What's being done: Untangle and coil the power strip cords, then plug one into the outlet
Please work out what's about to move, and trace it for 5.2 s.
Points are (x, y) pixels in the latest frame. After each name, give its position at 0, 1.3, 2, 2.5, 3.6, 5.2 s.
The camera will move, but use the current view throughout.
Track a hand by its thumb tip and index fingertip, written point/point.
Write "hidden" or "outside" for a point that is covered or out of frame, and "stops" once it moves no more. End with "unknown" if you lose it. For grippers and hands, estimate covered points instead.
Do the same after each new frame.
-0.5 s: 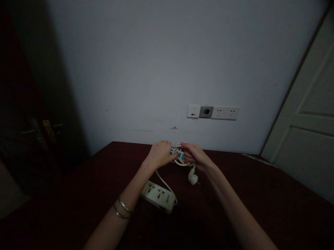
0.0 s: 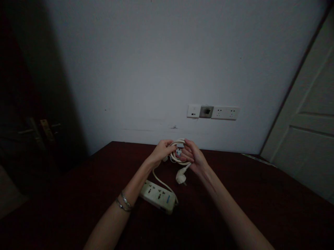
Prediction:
white power strip with cream cord: (157, 195) (157, 196) (158, 197) (158, 197) (156, 207) (144, 177)
left hand: (178, 148)/(178, 149) (183, 148)/(178, 154) (182, 144)/(180, 152) (183, 148)/(184, 150) (188, 184)/(190, 181) (188, 168)/(190, 160)
right hand: (184, 139)/(191, 151) (188, 139)/(183, 158) (182, 138)/(187, 152) (193, 133)/(199, 146) (206, 134)/(202, 134) (178, 164)/(179, 169)

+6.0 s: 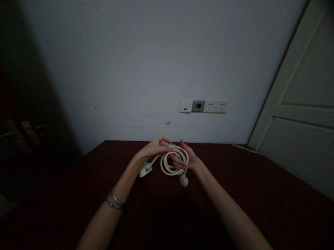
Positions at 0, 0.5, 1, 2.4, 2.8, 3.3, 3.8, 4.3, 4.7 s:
left hand: (174, 150)/(171, 145) (173, 154)/(176, 150) (171, 150)/(172, 148) (168, 144)/(166, 145) (170, 137)/(166, 144) (161, 130)/(159, 137) (166, 133)/(163, 140) (168, 147)/(168, 144) (169, 146)/(170, 146)
right hand: (178, 140)/(173, 159) (175, 143)/(175, 152) (171, 146)/(173, 150) (169, 149)/(174, 152) (167, 152)/(170, 152) (174, 139)/(170, 145) (175, 137)/(174, 146) (172, 138)/(174, 146) (171, 138)/(171, 145)

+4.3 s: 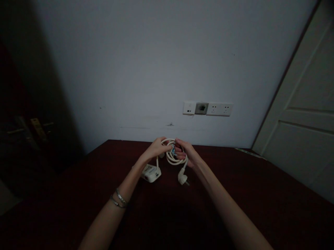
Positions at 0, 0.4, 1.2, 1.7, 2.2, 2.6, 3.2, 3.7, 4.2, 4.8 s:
left hand: (171, 148)/(171, 145) (172, 147)/(173, 147) (171, 143)/(174, 139) (169, 138)/(169, 139) (165, 135)/(163, 138) (173, 148)/(171, 138) (171, 148)/(172, 150) (175, 147)/(175, 148) unknown
right hand: (175, 139)/(177, 147) (175, 139)/(174, 146) (175, 142)/(173, 146) (171, 149)/(169, 147) (178, 136)/(173, 145) (182, 134)/(180, 145) (177, 138)/(181, 150) (178, 140)/(181, 149) (175, 142)/(176, 144) (173, 139)/(178, 151)

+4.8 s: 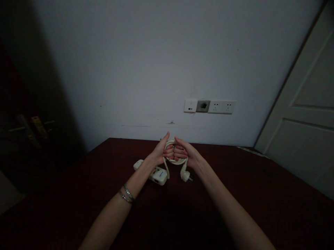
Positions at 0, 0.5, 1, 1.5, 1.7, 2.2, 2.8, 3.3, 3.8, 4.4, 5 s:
white power strip with cream cord: (155, 174) (156, 174) (155, 172) (155, 174) (155, 172) (155, 174) (155, 170) (162, 155) (162, 147) (156, 146) (159, 145)
left hand: (169, 133)/(167, 149) (173, 137)/(170, 147) (167, 135)/(167, 143) (166, 140)/(165, 149) (168, 138)/(166, 149) (169, 136)/(172, 147) (153, 175)/(166, 166) (163, 165)/(166, 153) (164, 150)/(168, 146) (165, 143)/(163, 138) (165, 146)/(168, 140)
right hand: (175, 138)/(180, 149) (177, 135)/(176, 147) (175, 139)/(174, 144) (173, 139)/(176, 146) (176, 138)/(177, 146) (180, 137)/(181, 145) (187, 137)/(188, 143) (199, 129)/(199, 138) (184, 132)/(188, 141) (170, 141)/(170, 145) (177, 141)/(176, 148)

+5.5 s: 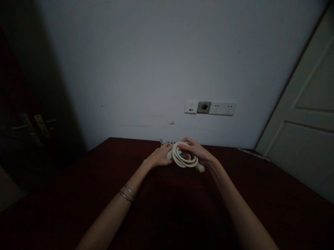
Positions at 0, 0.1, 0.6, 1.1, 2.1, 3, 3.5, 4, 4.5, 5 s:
white power strip with cream cord: (167, 156) (168, 157) (167, 160) (163, 165) (161, 172) (156, 174) (155, 168) (156, 168) (156, 170) (158, 160)
right hand: (179, 145)/(182, 146) (180, 147)/(183, 147) (180, 158)/(184, 154) (178, 152)/(182, 153) (174, 161)/(179, 162) (170, 155)/(175, 150) (176, 151)/(176, 147) (176, 154)/(179, 144) (180, 152)/(182, 140) (186, 130)/(179, 140)

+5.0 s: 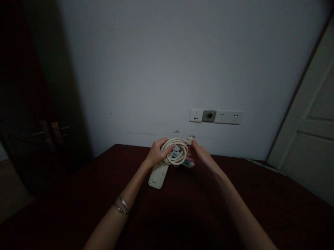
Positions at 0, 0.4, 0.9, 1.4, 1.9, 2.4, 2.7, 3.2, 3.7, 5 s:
white power strip with cream cord: (162, 169) (164, 167) (165, 166) (165, 168) (166, 168) (172, 167) (169, 168) (165, 169) (167, 170) (171, 164)
left hand: (174, 146)/(172, 148) (174, 152)/(175, 150) (174, 152)/(176, 150) (171, 151)/(173, 149) (174, 151)/(175, 149) (179, 154)/(179, 150) (176, 153)/(177, 150) (175, 154)/(178, 146) (176, 156)/(179, 146) (170, 147)/(169, 141)
right hand: (190, 140)/(184, 149) (190, 141)/(186, 148) (190, 141)/(194, 138) (177, 155)/(184, 136) (184, 152)/(184, 143) (188, 151)/(183, 143) (187, 152)/(183, 143) (183, 155)/(180, 154) (183, 155)/(180, 150) (177, 153)/(177, 151)

